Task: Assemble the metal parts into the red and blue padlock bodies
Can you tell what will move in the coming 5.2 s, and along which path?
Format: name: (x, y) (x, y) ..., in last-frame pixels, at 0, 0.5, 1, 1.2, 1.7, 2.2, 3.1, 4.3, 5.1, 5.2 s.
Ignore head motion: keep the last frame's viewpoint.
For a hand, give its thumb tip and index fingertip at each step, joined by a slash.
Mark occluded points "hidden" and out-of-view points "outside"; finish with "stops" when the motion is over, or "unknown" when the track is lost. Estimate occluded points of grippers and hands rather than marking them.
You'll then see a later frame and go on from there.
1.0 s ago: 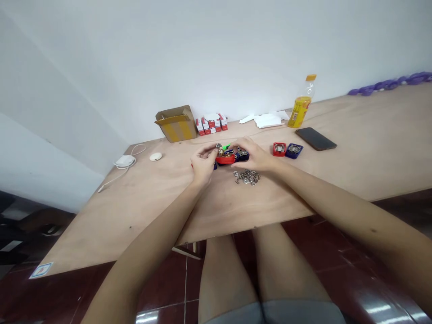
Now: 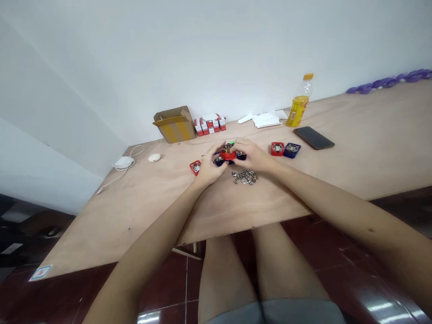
red padlock body: (228, 154) (227, 156) (228, 158) (228, 158) (244, 136) (260, 138) (265, 145) hidden (263, 147) (263, 147)
red padlock body: (251, 148) (251, 148) (251, 148) (251, 148) (251, 148) (251, 148) (251, 148) (238, 145) (230, 158) (230, 158)
left hand: (230, 162)/(227, 142) (230, 159)/(229, 151) (226, 161)/(231, 157) (227, 160)/(232, 159) (231, 160)/(222, 168) (237, 167)/(218, 174) (233, 163)/(213, 170) (232, 159)/(230, 146) (225, 159)/(233, 145) (226, 159)/(234, 145)
right hand: (234, 159)/(232, 158) (231, 159)/(229, 155) (229, 165)/(230, 155) (230, 161)/(233, 155) (243, 142)/(246, 127) (259, 147)/(255, 126) (265, 154)/(252, 141) (239, 153)/(228, 134) (234, 160)/(221, 139) (234, 159)/(221, 138)

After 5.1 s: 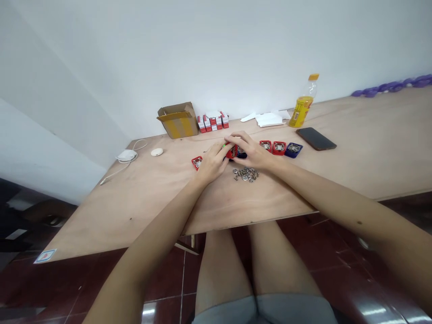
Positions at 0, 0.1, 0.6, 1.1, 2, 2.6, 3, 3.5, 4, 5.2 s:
red padlock body: (232, 151) (231, 151) (230, 151) (229, 149) (230, 150) (231, 151) (231, 152) (234, 155) (233, 155) (233, 163)
left hand: (227, 155)/(235, 142) (227, 155)/(235, 142) (225, 154)/(237, 141) (230, 157)/(234, 138) (234, 152)/(228, 138) (233, 153)/(230, 143) (235, 156)/(231, 145) (238, 159)/(231, 149) (237, 158)/(230, 151) (232, 150)/(232, 149)
right hand: (235, 157)/(223, 135) (235, 156)/(223, 134) (237, 156)/(223, 134) (238, 154)/(226, 135) (237, 154)/(228, 137) (237, 154)/(228, 137) (237, 158)/(227, 144) (240, 160)/(229, 149) (242, 158)/(228, 151) (233, 150)/(240, 155)

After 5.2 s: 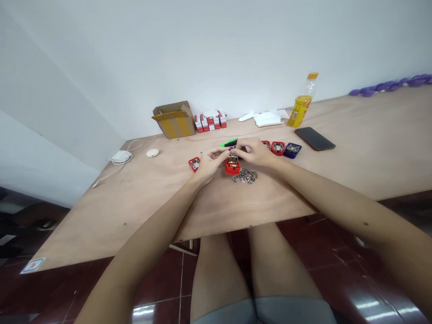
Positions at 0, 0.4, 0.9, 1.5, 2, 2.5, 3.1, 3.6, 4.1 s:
red padlock body: (232, 166) (226, 157) (223, 155) (223, 158) (223, 158) (222, 157) (222, 157) stops
left hand: (231, 152)/(230, 150) (223, 144)/(222, 144) (218, 142)/(218, 143) (220, 142)/(221, 144) (220, 142)/(221, 144) (219, 142)/(219, 144) (219, 142)/(219, 143) (222, 144)/(221, 145) (222, 144)/(221, 146)
right hand: (231, 151)/(238, 156) (235, 142)/(250, 152) (231, 170)/(236, 173) (231, 168)/(231, 170) (229, 177)/(228, 178) (233, 168)/(225, 175) (235, 167)/(228, 172) (233, 169)/(234, 168) (234, 168)/(231, 169)

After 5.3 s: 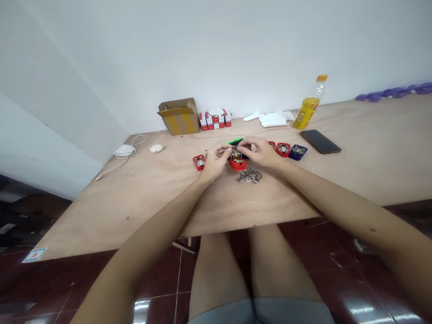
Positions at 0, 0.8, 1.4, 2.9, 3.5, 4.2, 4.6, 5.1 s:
red padlock body: (237, 162) (236, 164) (230, 161) (229, 160) (232, 165) (232, 166) (235, 166) (243, 156)
left hand: (236, 148)/(233, 149) (238, 150)/(234, 151) (230, 145)/(227, 146) (230, 145)/(226, 146) (235, 149)/(232, 151) (234, 149)/(232, 150) (233, 150)/(233, 152) (241, 159)/(230, 165)
right hand: (237, 148)/(237, 151) (237, 150)/(239, 153) (236, 156)/(248, 158) (237, 150)/(236, 147) (237, 148)/(235, 147) (235, 155)/(232, 150) (234, 153)/(234, 151) (241, 143)/(243, 143)

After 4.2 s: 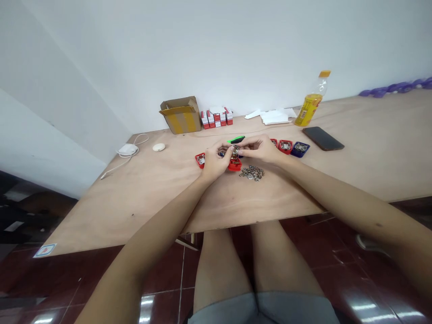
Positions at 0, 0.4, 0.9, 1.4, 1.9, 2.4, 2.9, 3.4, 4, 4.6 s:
red padlock body: (234, 164) (237, 164) (245, 153) (245, 155) (246, 153) (247, 153) (246, 155) (247, 166) stops
left hand: (236, 146)/(234, 148) (235, 148)/(235, 149) (243, 157)/(232, 163) (239, 174)/(239, 172) (240, 171)/(246, 170) (235, 171)/(239, 172) (237, 161)/(237, 161) (235, 151)/(237, 150) (238, 151)/(238, 151) (242, 153)/(239, 152)
right hand: (237, 153)/(234, 147) (236, 150)/(236, 149) (242, 141)/(245, 140) (242, 142)/(246, 142) (244, 140)/(247, 140) (244, 141)/(247, 140) (243, 143)/(245, 142) (240, 153)/(240, 151) stops

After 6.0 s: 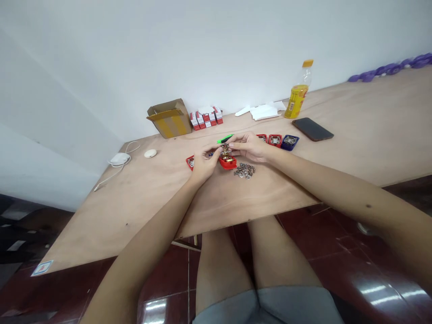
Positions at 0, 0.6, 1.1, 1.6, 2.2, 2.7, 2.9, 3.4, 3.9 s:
right hand: (229, 146)/(228, 145) (228, 145)/(227, 145) (226, 145)/(227, 146) (227, 146)/(227, 150) (238, 160)/(244, 156) (237, 159)/(238, 160) (238, 161)/(239, 162) (233, 151)/(230, 150) (229, 151)/(224, 152)

